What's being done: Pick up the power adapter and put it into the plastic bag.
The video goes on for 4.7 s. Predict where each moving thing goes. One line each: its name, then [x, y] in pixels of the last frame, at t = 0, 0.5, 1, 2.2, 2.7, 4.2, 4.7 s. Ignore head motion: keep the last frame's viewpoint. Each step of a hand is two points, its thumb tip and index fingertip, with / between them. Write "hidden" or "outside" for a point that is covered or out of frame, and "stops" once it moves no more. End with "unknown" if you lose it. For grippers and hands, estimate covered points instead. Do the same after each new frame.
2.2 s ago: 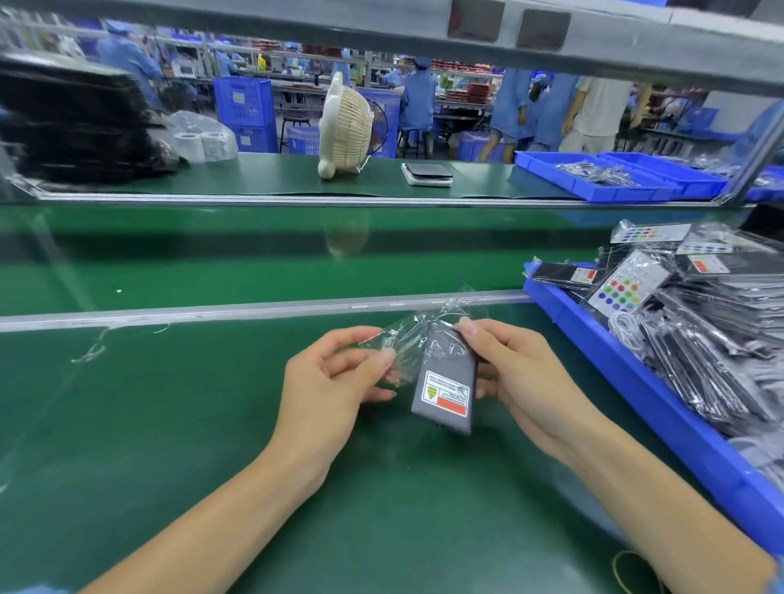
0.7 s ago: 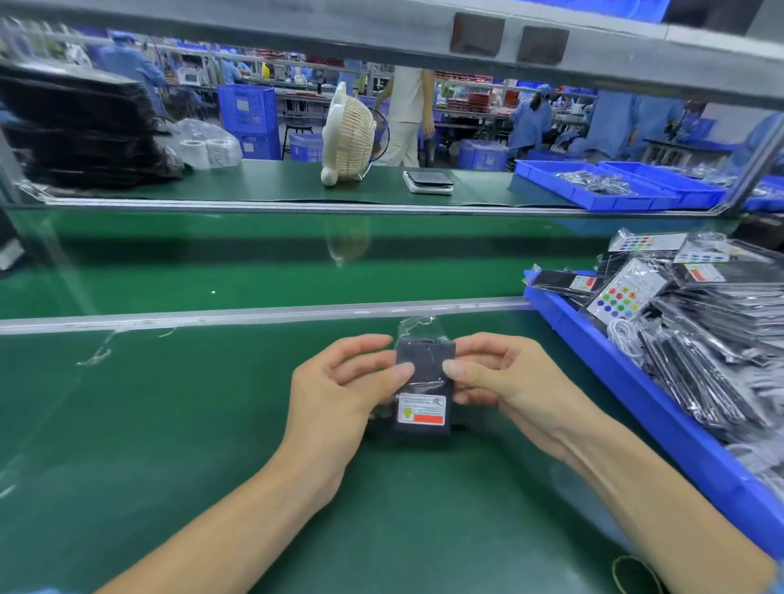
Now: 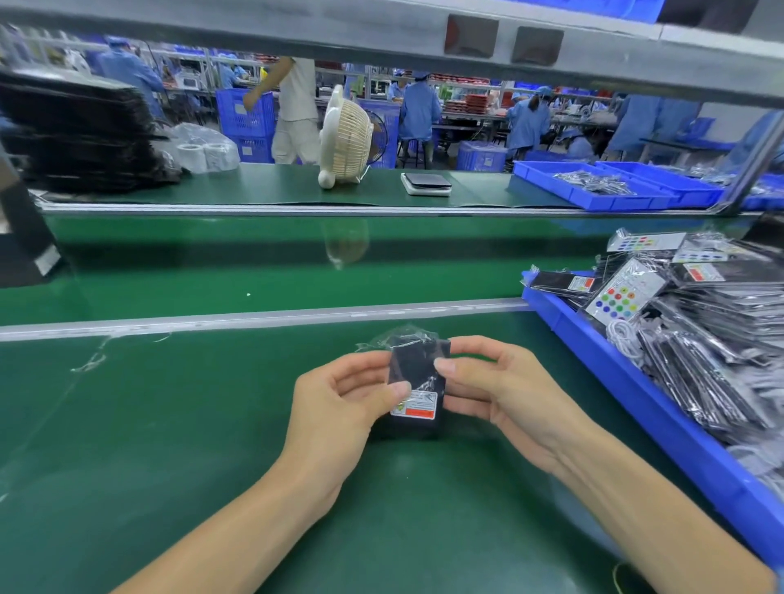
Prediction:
black flat device with warning label: [418, 383] [417, 406] [410, 379] [390, 404] [402, 413] [414, 374] [423, 397]
clear plastic bag: [410, 358] [410, 357] [403, 375] [417, 396] [404, 413] [407, 385] [430, 399]
left hand: [407, 393]/[397, 360] [414, 360]/[403, 343] [410, 376]/[401, 371] [413, 397]/[389, 372] [371, 349]/[353, 387] [397, 387]/[396, 314] [429, 433]/[427, 400]
right hand: [437, 366]/[433, 349] [424, 378]/[428, 368] [430, 372]/[428, 342] [467, 377]/[441, 384] [405, 417]/[402, 386] [436, 405]/[425, 341] [590, 505]/[553, 452]

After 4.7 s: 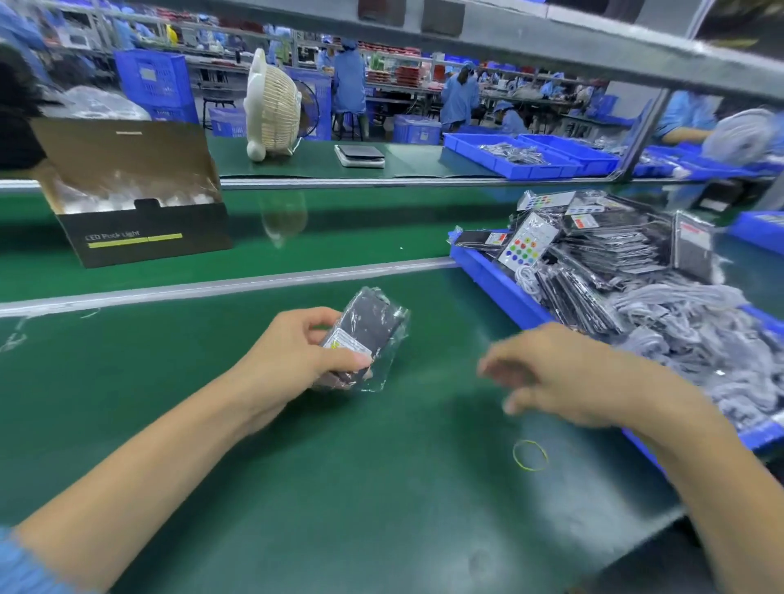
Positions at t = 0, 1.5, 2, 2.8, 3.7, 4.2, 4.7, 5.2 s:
black flat device with warning label: [360, 337] [361, 345] [374, 356] [386, 362] [403, 378] [394, 356] [404, 326] [416, 348]
clear plastic bag: [366, 338] [365, 340] [377, 348] [390, 353] [403, 378] [396, 352] [407, 324] [421, 347]
yellow rubber band: [530, 454] [543, 462] [470, 326] [441, 309] [410, 385] [401, 348] [408, 323] [423, 348]
left hand: [367, 366]/[364, 340] [382, 349]/[381, 330] [394, 367]/[379, 335] [411, 381]/[395, 338] [413, 394]/[410, 351] [404, 378]/[402, 335] [404, 377]/[399, 342] [411, 387]/[394, 350]
right hand: [497, 405]/[470, 370] [539, 445]/[535, 440] [466, 333]/[473, 317] [428, 325]/[442, 299] [411, 401]/[381, 368] [411, 339]/[406, 321] [433, 341]/[407, 279] [454, 370]/[414, 304]

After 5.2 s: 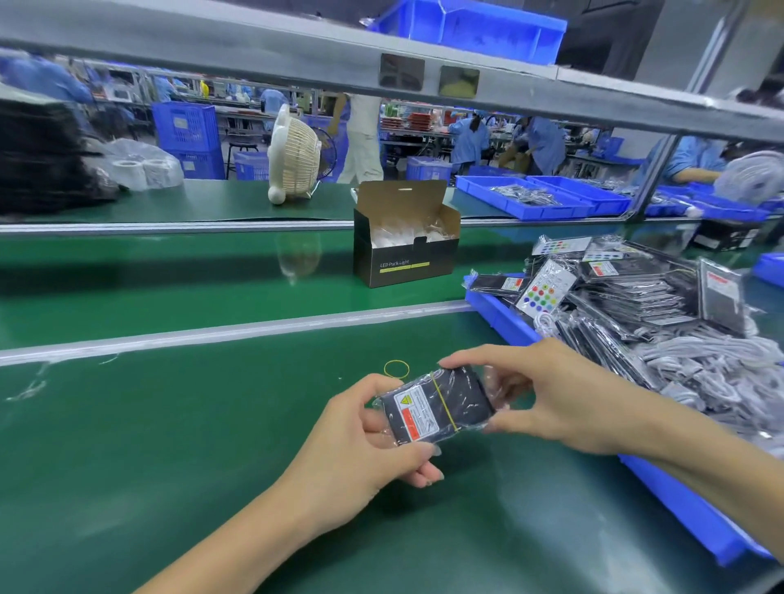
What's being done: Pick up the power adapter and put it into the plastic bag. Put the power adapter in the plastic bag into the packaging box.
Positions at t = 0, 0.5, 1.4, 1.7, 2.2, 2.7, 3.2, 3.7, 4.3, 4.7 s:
black flat device with warning label: [436, 405] [469, 420] [332, 369] [319, 367] [146, 247] [272, 271] [237, 358] [193, 383] hidden hidden
clear plastic bag: [441, 404] [471, 419] [336, 363] [322, 361] [146, 239] [285, 270] [237, 358] [193, 383] hidden hidden
yellow rubber band: [443, 405] [475, 417] hidden hidden [157, 250] hidden hidden hidden hidden hidden
black LED puck light box: [407, 238] [407, 238] [445, 229] [436, 233] [316, 344] [218, 454] [199, 445] stops
bagged remote control with colored buttons: [545, 290] [545, 290] [545, 290] [545, 290] [545, 290] [545, 290] [530, 271] [245, 348] [259, 373] [238, 374]
left hand: [431, 448]/[413, 405] [444, 474]/[437, 413] [335, 347]/[327, 337] [311, 355]/[298, 334] [128, 221]/[107, 211] [294, 259]/[291, 246] [213, 328]/[211, 322] [114, 443]/[143, 411] [141, 365]/[169, 365] [153, 373]/[162, 379]
right hand: [477, 430]/[434, 359] [509, 434]/[465, 374] [402, 226]/[431, 214] [410, 229]/[425, 222] [297, 382]/[291, 366] [375, 337]/[371, 339] [536, 262]/[528, 257] [274, 316]/[239, 317] [301, 328]/[287, 344] [273, 350]/[242, 361]

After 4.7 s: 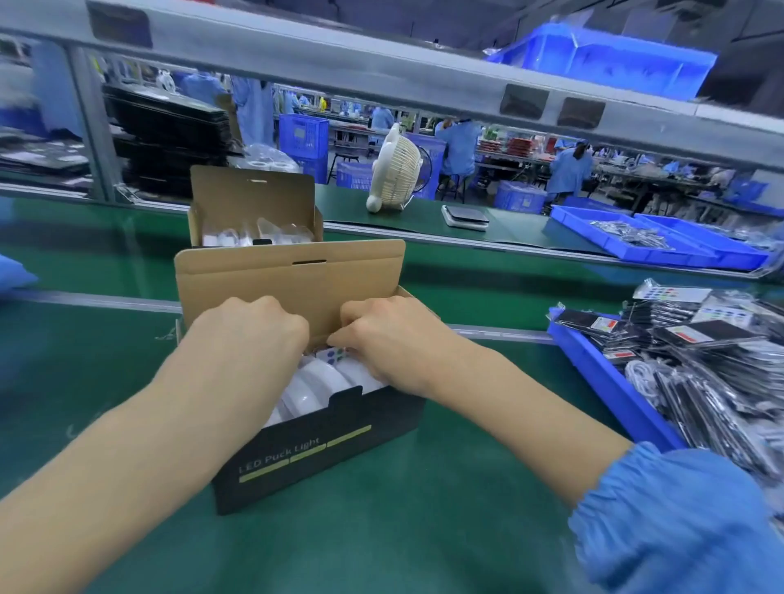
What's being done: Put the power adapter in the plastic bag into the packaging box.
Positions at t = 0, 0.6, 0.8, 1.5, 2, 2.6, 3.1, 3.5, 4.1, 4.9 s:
black LED puck light box: [312, 386] [292, 372] [313, 348] [433, 383] [426, 379] [423, 371] [431, 372] stops
coiled white USB cable: hidden hidden hidden hidden [348, 368] [364, 377] [371, 377] [382, 368] [395, 347] [369, 397]
left hand: [268, 338]/[276, 344] [324, 391]/[304, 373] [378, 413]/[321, 375] [374, 322]/[352, 277] [329, 348]/[342, 307] [318, 364]/[342, 317] [319, 373]/[345, 324] [321, 371]/[348, 328] [335, 365]/[356, 327] [329, 368]/[352, 329]
right hand: [361, 340]/[333, 345] [439, 337]/[410, 332] [633, 343]/[610, 319] [633, 334]/[639, 324] [324, 362]/[321, 335] [342, 410]/[323, 364] [352, 413]/[343, 373] [365, 358]/[376, 321] [377, 319]/[387, 308] [367, 405]/[377, 415]

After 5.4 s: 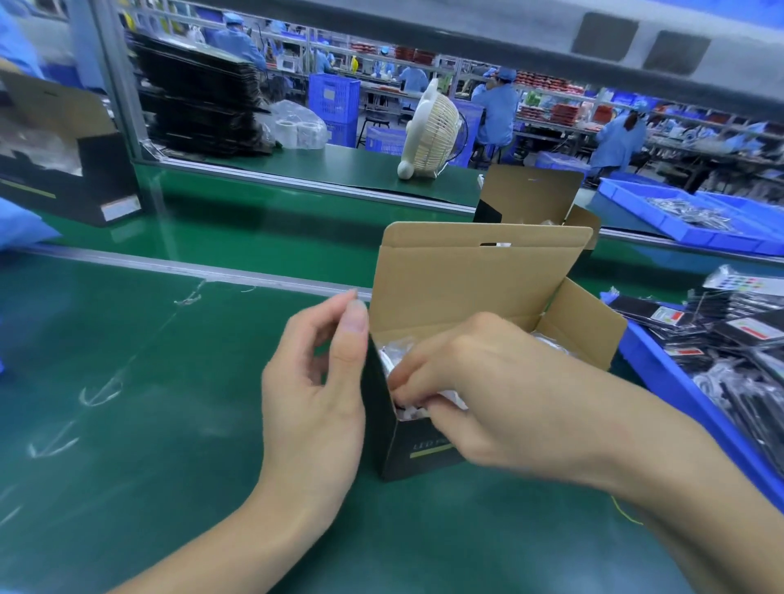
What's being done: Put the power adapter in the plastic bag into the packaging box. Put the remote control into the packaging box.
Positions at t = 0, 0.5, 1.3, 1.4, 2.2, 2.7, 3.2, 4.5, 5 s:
black LED puck light box: [484, 355] [477, 355] [460, 402] [462, 403] [467, 397] [443, 391] [461, 365] [698, 226] [698, 226]
black LED puck light box: [64, 153] [64, 153] [64, 153] [64, 153] [64, 153] [64, 153] [64, 153] [64, 153] [349, 158]
left hand: [363, 311]/[362, 297] [423, 376]/[429, 340] [401, 386]/[381, 351] [401, 385]/[382, 356] [406, 405]/[426, 369] [404, 401]/[419, 375] [366, 464]/[421, 375] [304, 261]/[302, 222] [328, 227]/[329, 221]
right hand: [423, 394]/[415, 406] [531, 342]/[518, 319] [527, 383]/[529, 316] [555, 365]/[511, 350] [494, 421]/[480, 361] [444, 403]/[444, 403] [459, 376]/[477, 346] [440, 275]/[459, 254] [447, 266]/[452, 259]

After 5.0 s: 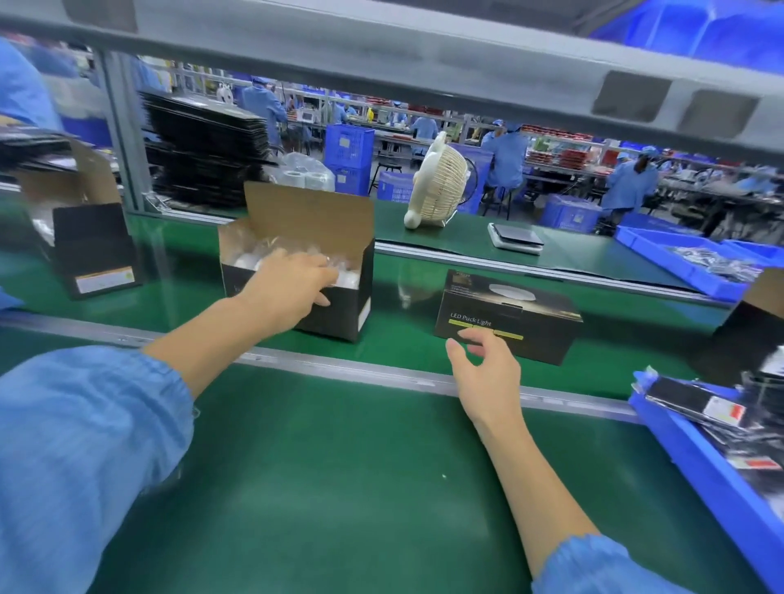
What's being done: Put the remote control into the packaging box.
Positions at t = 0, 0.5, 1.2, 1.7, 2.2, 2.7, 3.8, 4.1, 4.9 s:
bagged remote control with colored buttons: hidden hidden [667, 401] [629, 188] [347, 475] hidden hidden hidden hidden
bagged remote control with colored buttons: hidden hidden hidden hidden hidden hidden [498, 467] [498, 485] hidden
left hand: [319, 292]/[321, 284] [412, 389]/[414, 388] outside/[322, 402] [362, 544]/[334, 388] [330, 529]/[323, 394] [325, 548]/[315, 395] [344, 524]/[332, 394] [342, 524]/[330, 398] [330, 543]/[319, 398]
right hand: [453, 339]/[458, 330] [519, 386]/[502, 378] [672, 422]/[682, 395] [662, 216]/[620, 136] [395, 457]/[370, 457] outside/[740, 383] [560, 464]/[496, 441] [521, 469]/[456, 452] [561, 519]/[512, 500]

